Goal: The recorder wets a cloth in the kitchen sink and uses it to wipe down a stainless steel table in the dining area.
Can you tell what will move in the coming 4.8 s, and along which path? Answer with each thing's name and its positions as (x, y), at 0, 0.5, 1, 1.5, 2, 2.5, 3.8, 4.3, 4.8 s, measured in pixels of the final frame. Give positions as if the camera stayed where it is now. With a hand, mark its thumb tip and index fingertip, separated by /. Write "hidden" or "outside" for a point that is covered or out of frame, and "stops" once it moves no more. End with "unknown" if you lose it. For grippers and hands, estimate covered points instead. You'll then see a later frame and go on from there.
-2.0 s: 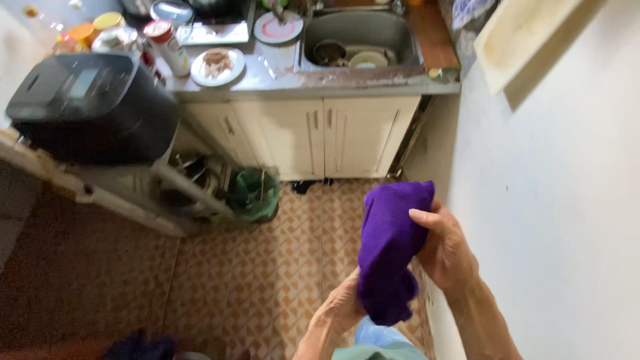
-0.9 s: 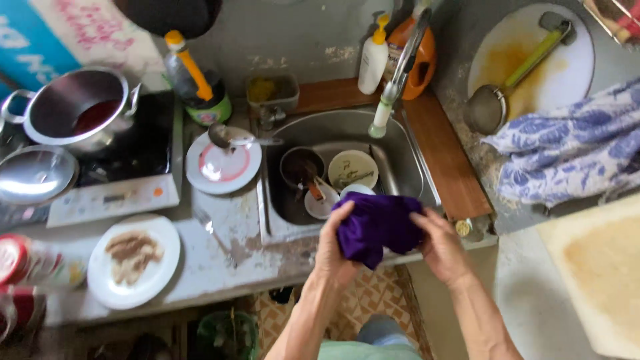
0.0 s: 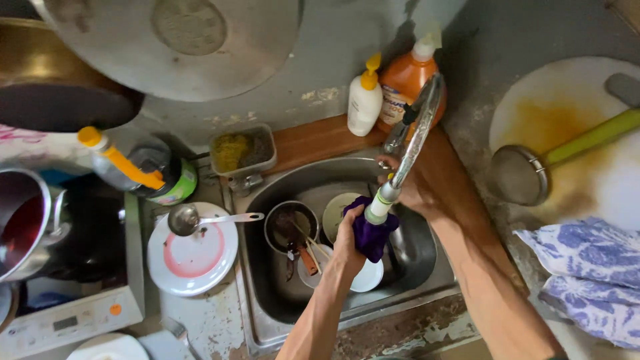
purple cloth: (372, 230) (375, 239) (360, 238) (363, 236) (364, 239) (366, 244) (360, 208) (361, 215) (350, 210)
left hand: (359, 208)/(376, 210) (360, 217)/(376, 219) (354, 231)/(359, 228) (334, 231)/(330, 217) (338, 237)/(327, 222) (386, 164)/(385, 151) (373, 210)/(388, 215) (370, 209)/(381, 215) (362, 205)/(375, 211)
right hand: (380, 180)/(376, 168) (388, 220)/(377, 216) (391, 211)/(376, 206) (389, 210)/(374, 207) (388, 218)/(373, 214) (380, 227)/(372, 223) (380, 219)/(383, 212) (381, 220)/(388, 212) (368, 226)/(371, 212)

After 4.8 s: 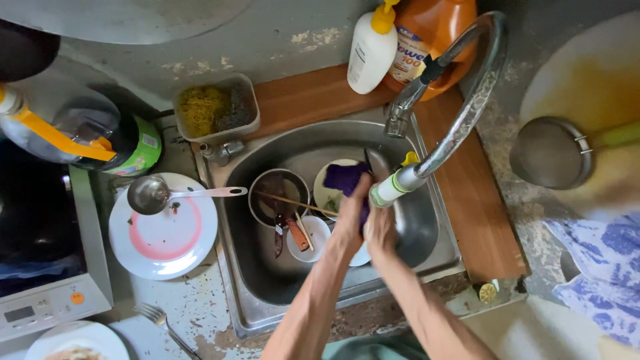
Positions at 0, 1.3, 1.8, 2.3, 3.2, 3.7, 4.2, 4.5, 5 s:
purple cloth: (347, 182) (360, 187) (349, 185) (363, 188) (362, 211) (369, 212) (376, 195) (368, 178) (384, 169)
left hand: (361, 177)/(374, 183) (369, 188)/(354, 173) (347, 175)/(371, 192) (365, 189)/(364, 174) (357, 177)/(373, 181) (358, 191)/(364, 179) (390, 196)/(375, 181) (372, 165)/(366, 172) (362, 149)/(370, 165)
right hand: (368, 202)/(371, 186) (378, 192)/(376, 187) (368, 201)/(365, 185) (376, 186)/(380, 181) (382, 178)/(365, 175) (378, 184)/(377, 180) (394, 167)/(370, 178) (377, 166)/(366, 169) (383, 163)/(373, 169)

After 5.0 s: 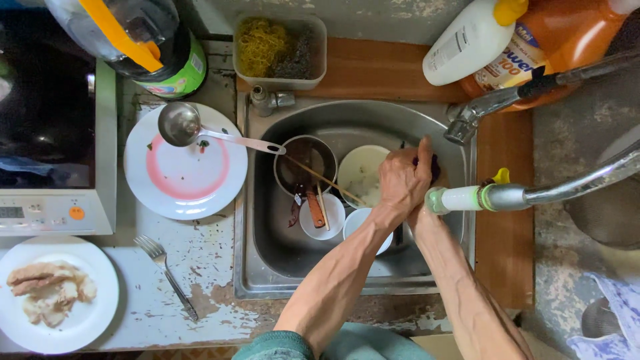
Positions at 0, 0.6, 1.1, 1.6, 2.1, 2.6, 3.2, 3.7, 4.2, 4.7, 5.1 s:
purple cloth: (430, 168) (412, 213) (484, 255) (488, 252) (496, 286) (546, 294) (569, 277) (501, 279) (500, 329) (452, 261) outside
left hand: (428, 142)/(424, 161) (404, 180)/(406, 187) (478, 269)/(466, 254) (552, 273)/(539, 232) (516, 309)/(493, 285) (550, 333)/(544, 278) outside/(546, 319) (507, 253)/(521, 287) (504, 352)/(533, 353) (457, 282)/(452, 258) outside
right hand: (424, 161)/(410, 164) (432, 202)/(421, 196) (542, 281)/(548, 225) (523, 290)/(523, 252) (630, 298)/(561, 261) (576, 355)/(584, 332) outside (509, 348)/(533, 311) (595, 353)/(532, 270) (473, 263)/(483, 239) outside

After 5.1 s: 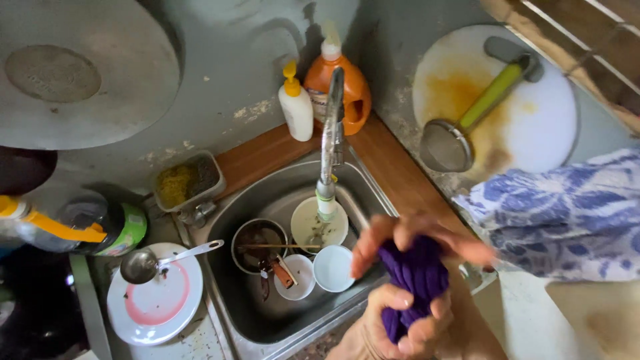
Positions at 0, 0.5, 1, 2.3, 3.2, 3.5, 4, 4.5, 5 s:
purple cloth: (412, 280) (399, 241) (377, 231) (425, 228) (340, 130) (334, 133) stops
left hand: (402, 291)/(430, 308) (410, 266)/(401, 272) (381, 241)/(369, 237) (419, 264)/(397, 222) (314, 142)/(301, 119) (311, 172)/(292, 150) (311, 218)/(324, 211) (320, 213)/(337, 206) (320, 206)/(321, 210)
right hand: (487, 262)/(399, 252) (373, 211)/(366, 205) (370, 200)/(371, 201) (441, 221)/(442, 197) (366, 186)/(376, 169) (334, 198)/(335, 195) (340, 174)/(340, 171) (332, 199)/(329, 180) (333, 210)/(323, 207)

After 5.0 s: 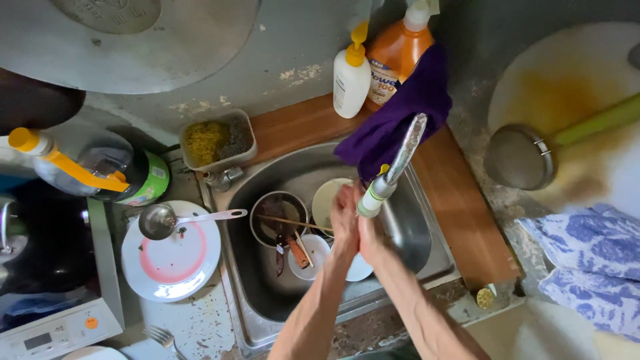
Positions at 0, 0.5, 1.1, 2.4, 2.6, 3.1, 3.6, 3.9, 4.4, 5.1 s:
left hand: (351, 188)/(349, 191) (357, 195)/(350, 178) (322, 194)/(329, 187) outside/(409, 279) (354, 288)/(372, 266) (328, 318)/(329, 297) outside/(403, 352) outside outside outside
right hand: (367, 195)/(353, 189) (366, 201)/(362, 200) (367, 194)/(358, 188) outside/(446, 318) (392, 281)/(374, 289) (371, 313)/(371, 296) outside outside outside outside

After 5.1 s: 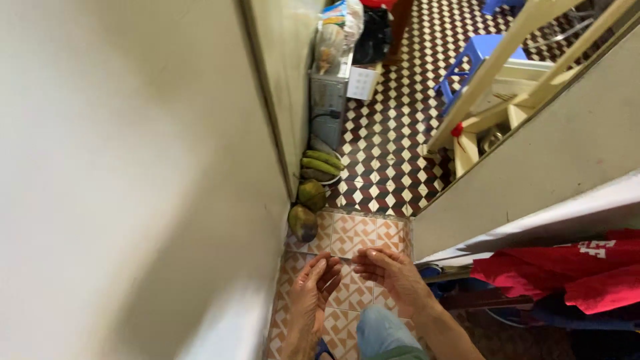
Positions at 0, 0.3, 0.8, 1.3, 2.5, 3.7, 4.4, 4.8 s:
blue plastic stool: (478, 66) (478, 66) (478, 66) (478, 66) (478, 66) (478, 66) (492, 33) outside
left hand: (323, 262)/(327, 256) (354, 201)/(360, 199) (428, 100)/(432, 104) (438, 51)/(441, 57) outside (491, 29)/(482, 42) outside/(489, 11) outside
right hand: (374, 251)/(361, 253) (398, 197)/(386, 199) (459, 89)/(446, 92) (479, 48)/(469, 52) outside (514, 77)/(504, 83) (531, 42)/(516, 46) outside

